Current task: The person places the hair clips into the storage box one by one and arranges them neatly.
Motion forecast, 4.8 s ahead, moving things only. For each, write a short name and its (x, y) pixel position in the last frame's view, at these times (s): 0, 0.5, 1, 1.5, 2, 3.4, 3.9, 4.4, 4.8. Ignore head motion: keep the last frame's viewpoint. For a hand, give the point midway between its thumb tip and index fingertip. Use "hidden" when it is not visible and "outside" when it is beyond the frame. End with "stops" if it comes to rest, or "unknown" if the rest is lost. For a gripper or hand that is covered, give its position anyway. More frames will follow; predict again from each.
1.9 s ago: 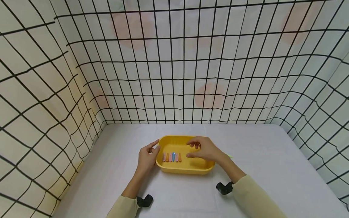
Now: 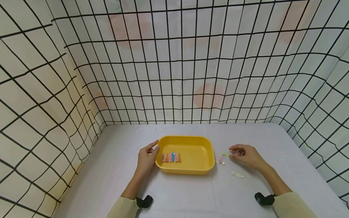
right hand: (232, 153) (231, 155) (229, 155) (228, 156) (229, 157) (231, 159) (231, 160) (231, 159) (229, 154)

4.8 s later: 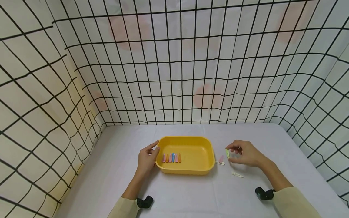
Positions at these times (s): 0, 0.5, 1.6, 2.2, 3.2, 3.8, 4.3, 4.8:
green hair clip: (228, 154) (223, 147) (194, 147) (184, 151) (182, 157) stops
right hand: (229, 154) (224, 148) (196, 149) (185, 152) (185, 158) (184, 158) (186, 151) (199, 148)

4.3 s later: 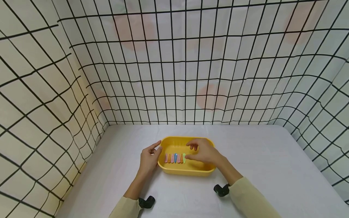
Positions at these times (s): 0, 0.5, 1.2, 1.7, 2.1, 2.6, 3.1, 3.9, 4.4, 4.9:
pink hair clip: (224, 161) (224, 161) (224, 161) (224, 161) (224, 161) (224, 160) (224, 159) (225, 158) (227, 156) (224, 151)
right hand: (188, 152) (201, 149) (223, 151) (228, 156) (226, 159) (226, 161) (226, 160) (227, 159) (229, 156) (227, 152)

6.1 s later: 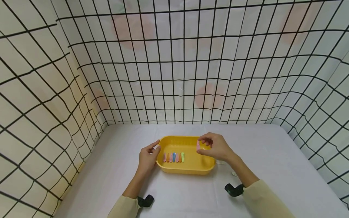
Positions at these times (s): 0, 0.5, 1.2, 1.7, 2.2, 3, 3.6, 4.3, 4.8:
pink hair clip: (198, 146) (191, 148) (186, 153) (185, 157) stops
right hand: (200, 146) (193, 149) (188, 154) (187, 157) (188, 159) (189, 151) (212, 147) (235, 157) (244, 165)

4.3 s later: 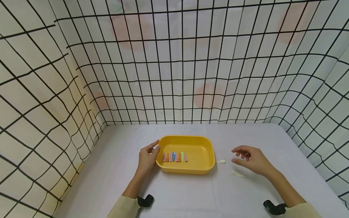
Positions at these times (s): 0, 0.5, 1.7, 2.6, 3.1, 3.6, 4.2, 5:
white hair clip: (237, 174) (237, 174) (237, 173) (238, 172) (236, 161) (229, 150) (213, 143) (193, 146)
right hand: (234, 156) (243, 164) (239, 174) (239, 172) (237, 162) (230, 151) (215, 145) (195, 148)

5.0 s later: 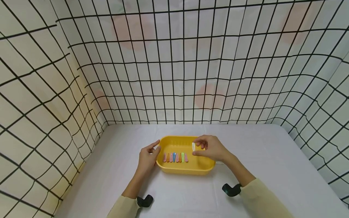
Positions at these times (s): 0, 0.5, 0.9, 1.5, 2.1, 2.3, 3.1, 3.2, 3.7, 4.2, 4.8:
white hair clip: (194, 147) (188, 149) (187, 151) (188, 156) stops
right hand: (195, 149) (190, 151) (189, 153) (190, 157) (190, 159) (190, 158) (204, 146) (208, 146) (223, 150) (228, 155) (226, 160)

